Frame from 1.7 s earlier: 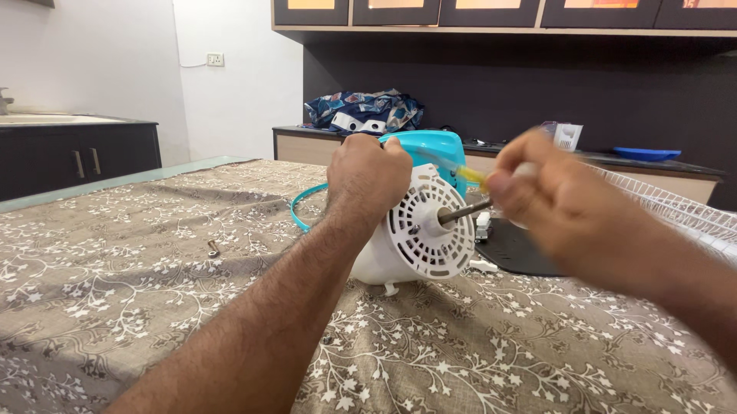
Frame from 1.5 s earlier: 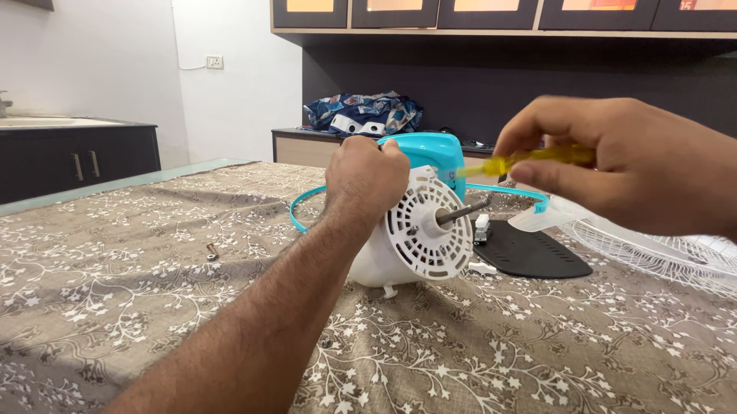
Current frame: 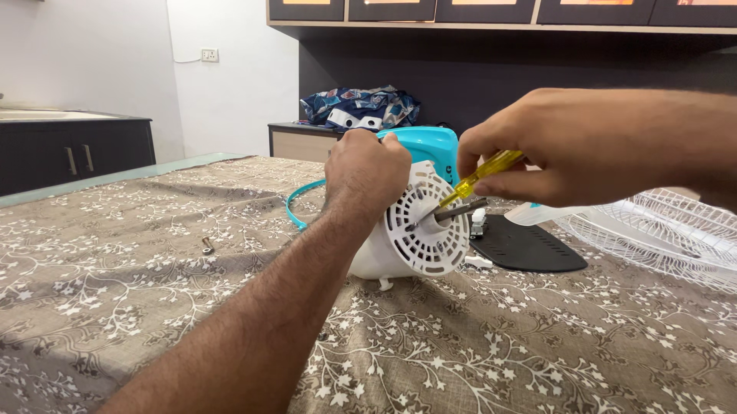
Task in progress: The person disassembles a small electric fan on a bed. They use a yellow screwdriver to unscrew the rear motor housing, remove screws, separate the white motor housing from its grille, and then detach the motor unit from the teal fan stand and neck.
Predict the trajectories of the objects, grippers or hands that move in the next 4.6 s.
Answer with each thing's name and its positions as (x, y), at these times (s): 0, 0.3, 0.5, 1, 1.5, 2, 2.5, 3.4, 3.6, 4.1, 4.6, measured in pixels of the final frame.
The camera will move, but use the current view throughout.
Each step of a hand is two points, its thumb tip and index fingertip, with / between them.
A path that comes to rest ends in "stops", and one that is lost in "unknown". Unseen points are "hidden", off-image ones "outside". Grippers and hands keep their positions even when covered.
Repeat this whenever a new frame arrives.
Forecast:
yellow screwdriver: (468, 185) (467, 194) (467, 186) (461, 189) (441, 164) (422, 148) (416, 145) (410, 158) (414, 162) (404, 146) (396, 130)
white fan motor housing: (405, 229) (405, 230) (405, 231) (404, 230) (404, 228) (398, 224) (397, 223) (393, 221) stops
left hand: (390, 141)/(382, 164) (391, 140)/(384, 165) (391, 141)/(383, 165) (393, 141)/(385, 168) (386, 144)/(370, 158) (377, 147)/(366, 154) (377, 145)/(365, 154) (371, 146)/(359, 155) (371, 143)/(358, 156) (359, 146)/(349, 160) (376, 151)/(374, 160)
right hand: (459, 199)/(459, 191) (473, 188)/(472, 188) (469, 200)/(465, 198) (457, 186)/(481, 187) (445, 162)/(457, 158) (424, 146)/(449, 133) (400, 143)/(437, 131) (410, 157)/(439, 137) (402, 155)/(439, 150) (414, 141)/(423, 128) (398, 132)/(393, 123)

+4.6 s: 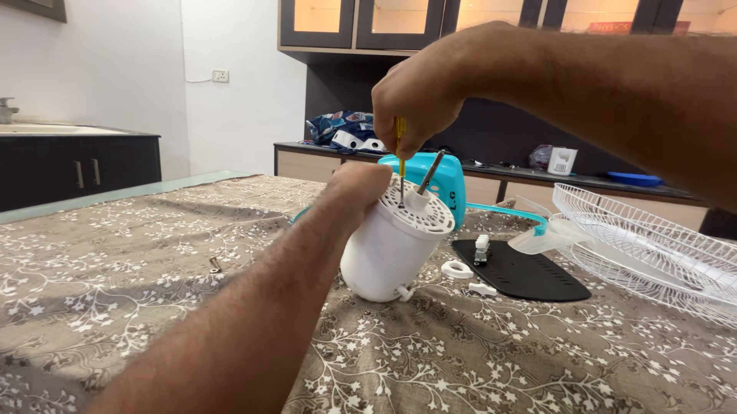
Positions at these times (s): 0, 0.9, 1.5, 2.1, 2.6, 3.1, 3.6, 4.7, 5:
yellow screwdriver: (402, 159) (404, 157) (408, 166) (415, 184) (427, 171) (426, 197) (420, 192) stops
left hand: (382, 176)/(379, 185) (375, 177)/(364, 183) (380, 179)/(367, 188) (382, 178)/(365, 187) (394, 177)/(369, 177) (401, 181)/(375, 185) (392, 179)/(364, 183) (386, 176)/(363, 185) (402, 179)/(373, 186)
right hand: (405, 161)/(400, 151) (411, 163)/(408, 148) (399, 167)/(436, 161) (418, 179)/(440, 171) (437, 177)/(441, 164) (428, 188)/(460, 185) (431, 187)/(431, 179) (432, 183)/(439, 179) (427, 186)/(446, 185)

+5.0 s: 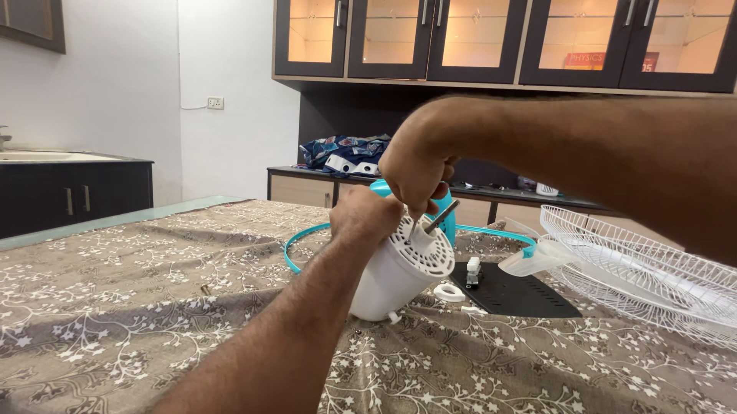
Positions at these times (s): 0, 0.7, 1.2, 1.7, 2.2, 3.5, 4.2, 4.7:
yellow screwdriver: (415, 222) (409, 219) (412, 204) (414, 215) (405, 200) (410, 211) (405, 211) (411, 194)
white fan motor housing: (400, 269) (393, 264) stops
left hand: (398, 203)/(370, 210) (385, 198)/(361, 212) (372, 201)/(358, 216) (373, 200)/(357, 211) (378, 202)/(359, 210) (372, 200)/(355, 211) stops
right hand: (422, 211)/(440, 210) (419, 218)/(427, 202) (425, 200)/(431, 191) (410, 211)/(440, 208) (411, 211)/(402, 190) (399, 204)/(432, 203) (406, 209)/(427, 193) (418, 197)/(413, 185)

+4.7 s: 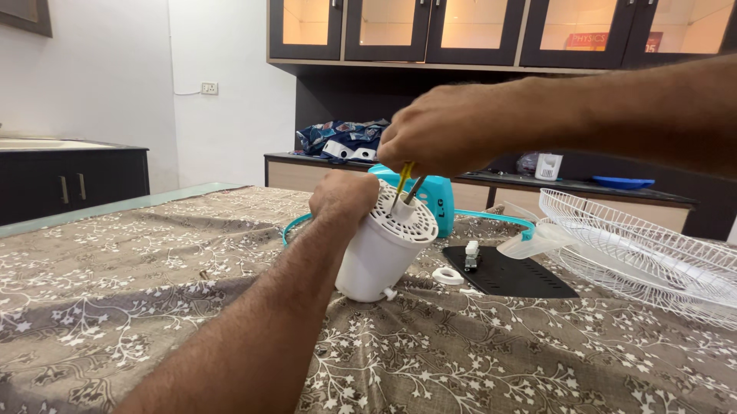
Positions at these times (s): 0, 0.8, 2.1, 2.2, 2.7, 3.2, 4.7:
yellow screwdriver: (404, 176) (412, 177) (401, 194) (403, 191) (398, 174) (408, 189) (400, 191)
right hand: (410, 178)/(406, 166) (422, 191)/(417, 168) (404, 194)/(423, 177) (397, 190)/(427, 180) (404, 178)/(402, 166) (404, 183)/(436, 182) (392, 191)/(409, 177)

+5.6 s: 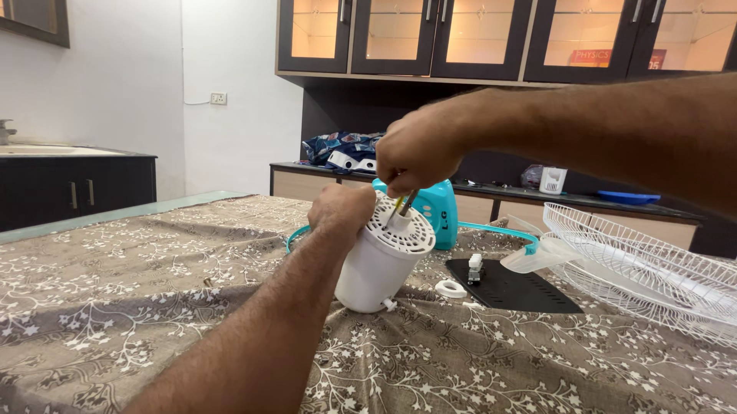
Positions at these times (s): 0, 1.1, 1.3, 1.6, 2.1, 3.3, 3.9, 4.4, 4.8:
yellow screwdriver: (400, 204) (439, 232) (433, 264) (425, 291) hidden hidden hidden hidden hidden
white fan motor housing: (381, 256) (369, 257) (369, 257) (373, 254) (395, 254) (406, 249) (418, 255) (416, 256) (423, 255)
left hand: (366, 195)/(348, 210) (335, 187)/(321, 213) (351, 196)/(333, 216) (359, 192)/(349, 208) (362, 180)/(366, 204) (330, 384)/(318, 375) (324, 268)/(317, 266) (358, 325)/(357, 318) (364, 329)/(359, 324)
right hand: (389, 199)/(413, 190) (429, 238)/(428, 262) (425, 278)/(438, 288) (428, 257)/(425, 226) (426, 233)/(430, 231) (450, 231)/(437, 237) (465, 234)/(444, 243) (468, 235)/(444, 242) (480, 233)/(446, 244)

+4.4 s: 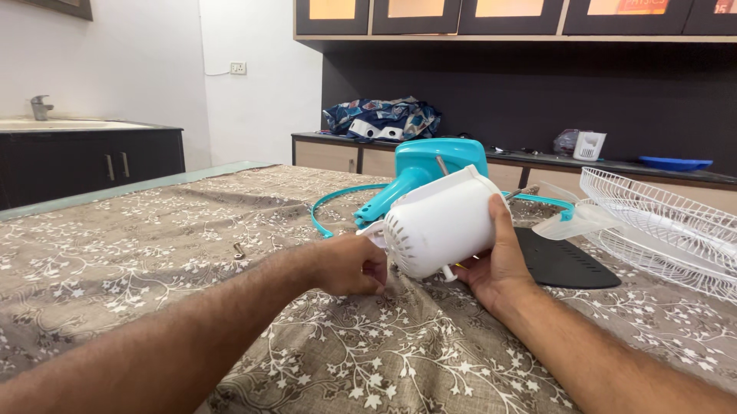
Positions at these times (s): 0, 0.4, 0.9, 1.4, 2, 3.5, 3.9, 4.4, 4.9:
white fan motor housing: (442, 223) (450, 223) (454, 225) (448, 238) (451, 245) (444, 247) (444, 247) (450, 248) (450, 244)
small white plastic neck cover: (373, 231) (373, 231) (373, 231) (387, 234) (375, 185) (393, 179) (400, 182) (411, 191) (415, 190)
left hand: (382, 293)/(380, 285) (387, 297)/(382, 292) (356, 267)/(352, 267) (380, 239)/(376, 227) (365, 179)/(357, 185) (395, 184)/(390, 172) (400, 205)/(403, 183) (401, 217)/(416, 190) (399, 211)/(414, 183)
right hand: (499, 200)/(472, 209) (513, 197)/(475, 211) (520, 196)/(470, 202) (510, 191)/(455, 201) (499, 192)/(456, 209) (489, 194)/(451, 215) (488, 196)/(450, 215) (494, 195)/(450, 214) (497, 191)/(448, 203)

